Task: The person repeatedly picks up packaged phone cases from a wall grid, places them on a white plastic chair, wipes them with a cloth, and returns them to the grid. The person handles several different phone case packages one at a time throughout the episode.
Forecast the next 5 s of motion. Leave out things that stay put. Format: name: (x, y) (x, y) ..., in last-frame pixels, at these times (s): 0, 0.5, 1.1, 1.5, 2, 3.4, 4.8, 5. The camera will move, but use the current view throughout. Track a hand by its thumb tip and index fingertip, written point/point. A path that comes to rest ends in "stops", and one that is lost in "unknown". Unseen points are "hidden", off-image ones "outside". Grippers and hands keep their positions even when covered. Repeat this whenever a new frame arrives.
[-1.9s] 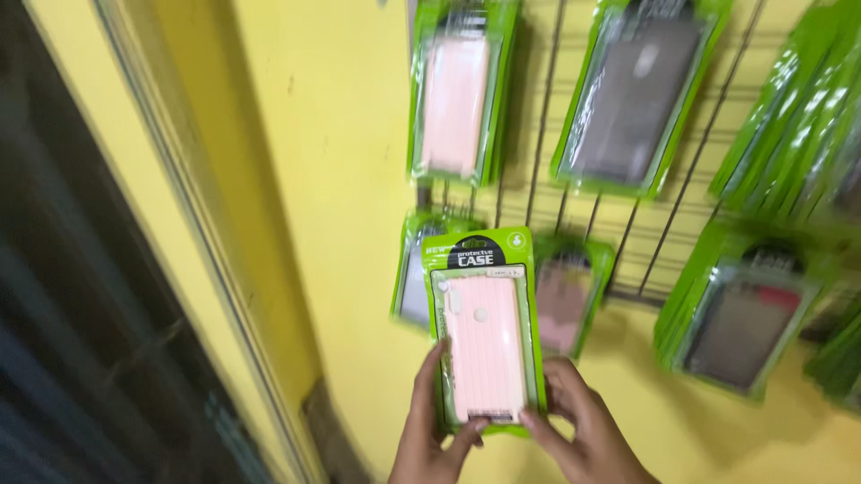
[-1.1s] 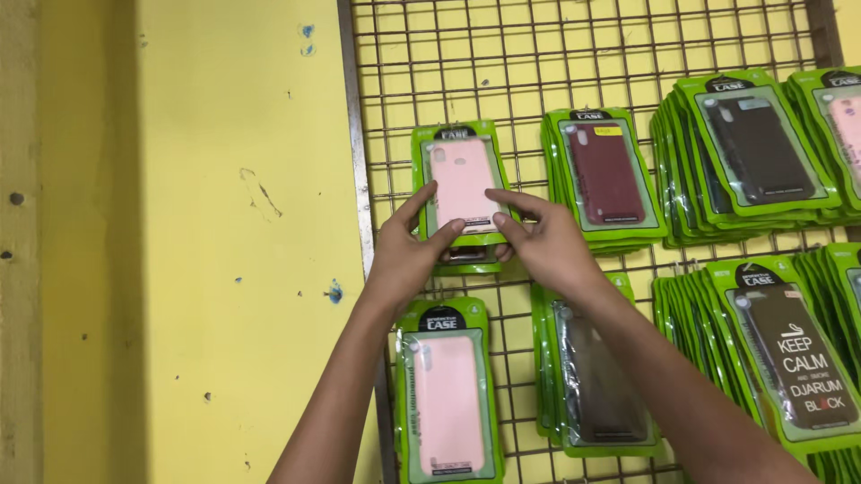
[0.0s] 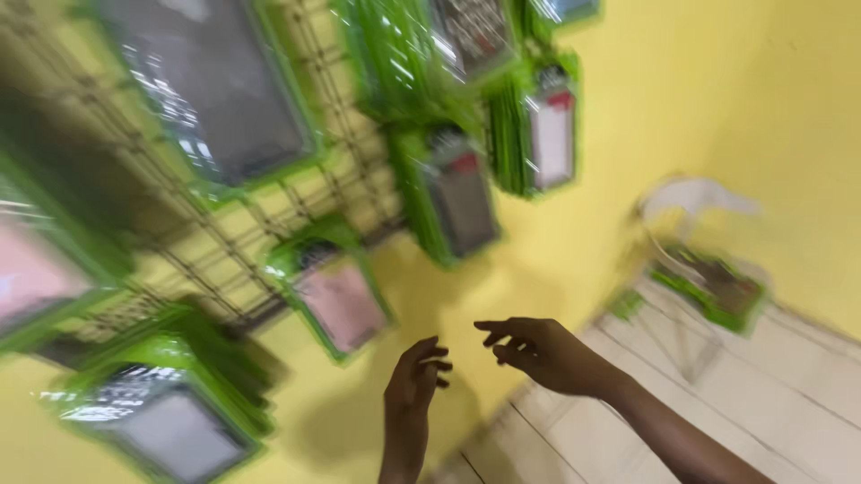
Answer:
red-trimmed gray phone case in green package: hidden (694, 309) (694, 309) (694, 309) (678, 331) (710, 272) (684, 303) (695, 306)
gray-brown wiping cloth: hidden (662, 282) (662, 282) (662, 282) (643, 295) (739, 230) (714, 234) (713, 245)
left hand: (433, 359)/(434, 332) (633, 409)/(635, 400) (679, 306)/(679, 306) (681, 286)/(668, 286) (690, 330)/(656, 318) (732, 282)/(712, 269) (719, 311)/(692, 312) (723, 311)/(701, 316)
right hand: (500, 354)/(479, 322) (720, 415)/(706, 396) (773, 305)/(765, 299) (717, 274)/(713, 274) (668, 306)/(648, 309) (748, 251)/(718, 239) (706, 228)/(691, 235) (713, 240)/(694, 244)

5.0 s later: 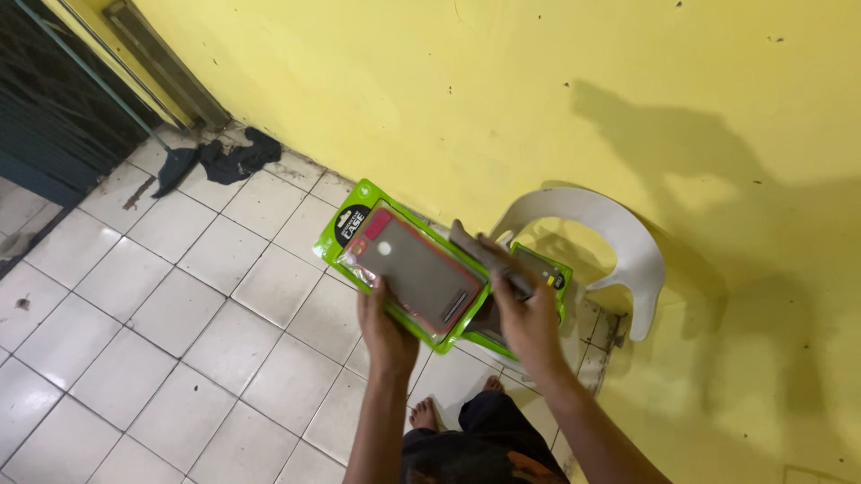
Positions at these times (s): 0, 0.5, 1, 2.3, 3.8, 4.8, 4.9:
red-trimmed gray phone case in green package: (406, 266) (451, 318) (456, 348) (293, 400) outside hidden hidden
gray-brown wiping cloth: (491, 276) (459, 279) (519, 369) hidden hidden hidden hidden
left hand: (375, 277)/(378, 259) (439, 314)/(458, 286) (419, 345)/(445, 324) (241, 392)/(268, 363) outside unknown
right hand: (498, 275)/(492, 249) (437, 319)/(409, 275) (524, 382)/(506, 354) (324, 351)/(324, 368) outside unknown

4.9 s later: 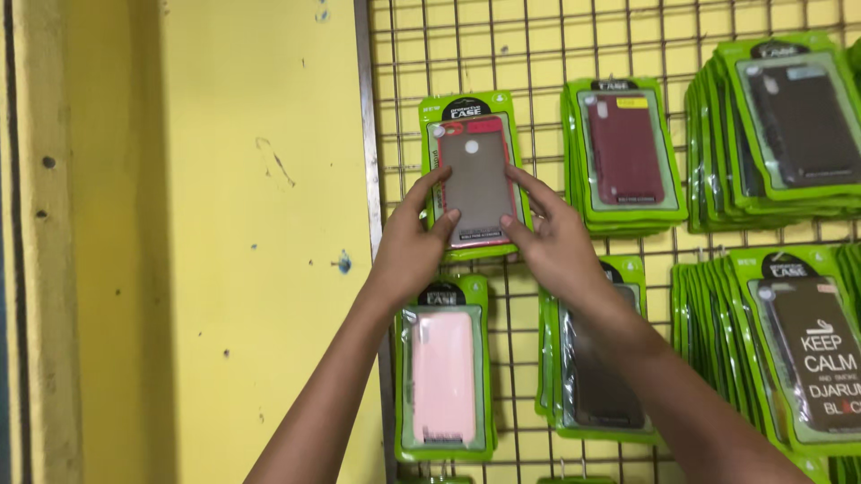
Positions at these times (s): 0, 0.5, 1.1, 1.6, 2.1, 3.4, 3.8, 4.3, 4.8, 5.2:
red-trimmed gray phone case in green package: (472, 175) (474, 133) (471, 148) (471, 150) (469, 152) hidden hidden hidden hidden hidden
left hand: (456, 214)/(445, 166) (454, 153)/(435, 102) (473, 150)/(450, 79) (470, 158)/(451, 87) (469, 174)/(431, 112) outside outside outside outside outside
right hand: (497, 214)/(501, 159) (503, 160)/(505, 121) (466, 116)/(470, 66) (470, 131)/(473, 82) (482, 151)/(486, 108) unknown

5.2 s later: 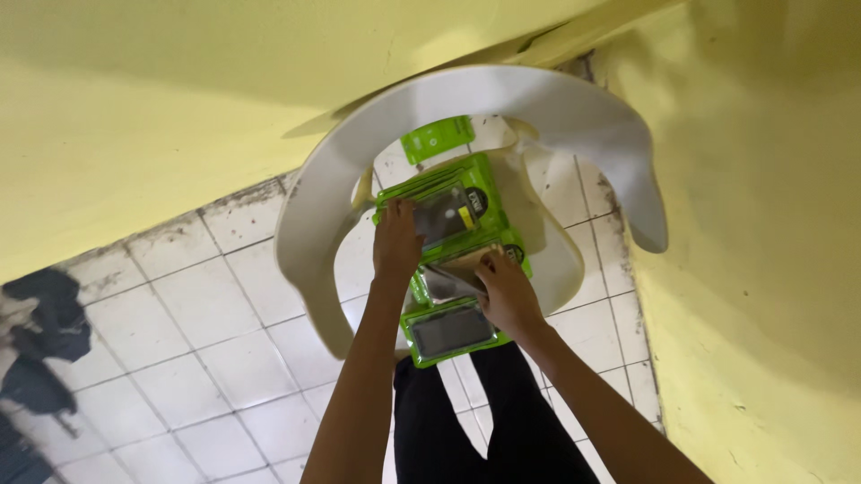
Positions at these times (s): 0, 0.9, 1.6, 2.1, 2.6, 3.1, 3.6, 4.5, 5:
smoky phone case with yellow sticker in green package: (437, 216) (425, 229) outside outside outside outside (407, 353) (404, 431) outside
gray-brown wiping cloth: (455, 278) (551, 327) outside outside outside outside (488, 253) stops
left hand: (423, 238)/(411, 203) (429, 265)/(412, 227) outside outside outside outside (395, 354)/(391, 340) (389, 436)/(391, 414) outside
right hand: (479, 292)/(479, 272) (580, 327)/(564, 294) outside outside outside outside (485, 269)/(490, 250) (418, 388)/(428, 392) outside

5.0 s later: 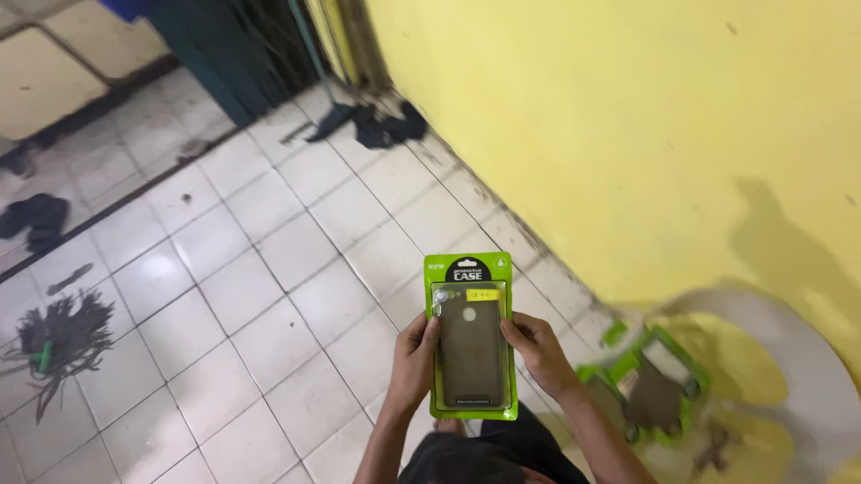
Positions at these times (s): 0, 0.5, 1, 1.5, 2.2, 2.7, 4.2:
smoky phone case with yellow sticker in green package: (471, 336) (346, 225) (277, 27) outside outside outside hidden
left hand: (436, 320)/(452, 318) (311, 245)/(329, 237) (253, 62)/(262, 76) outside unknown
right hand: (502, 324)/(489, 334) (374, 220)/(367, 237) (298, 25)/(298, 42) outside unknown

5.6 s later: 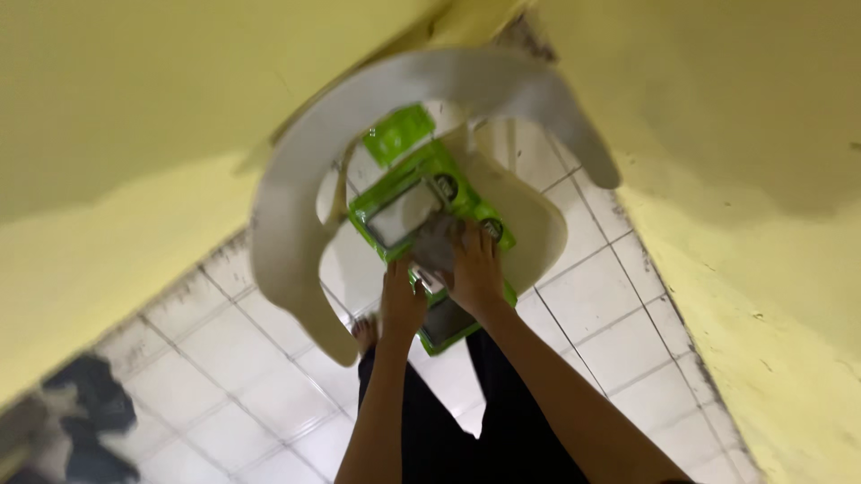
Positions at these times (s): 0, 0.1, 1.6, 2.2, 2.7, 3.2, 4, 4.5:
peach phone case in green package: hidden hidden (366, 467) outside outside outside (448, 327) (465, 359)
gray-brown wiping cloth: (439, 243) (437, 230) outside outside outside outside (500, 269) (461, 245)
left hand: (419, 283)/(410, 249) (428, 274)/(408, 237) outside/(365, 434) outside outside outside (408, 327)/(426, 315) (445, 358)/(441, 345)
right hand: (447, 273)/(457, 234) (444, 257)/(452, 216) outside outside outside outside (500, 228)/(500, 227) (487, 248)/(491, 232)

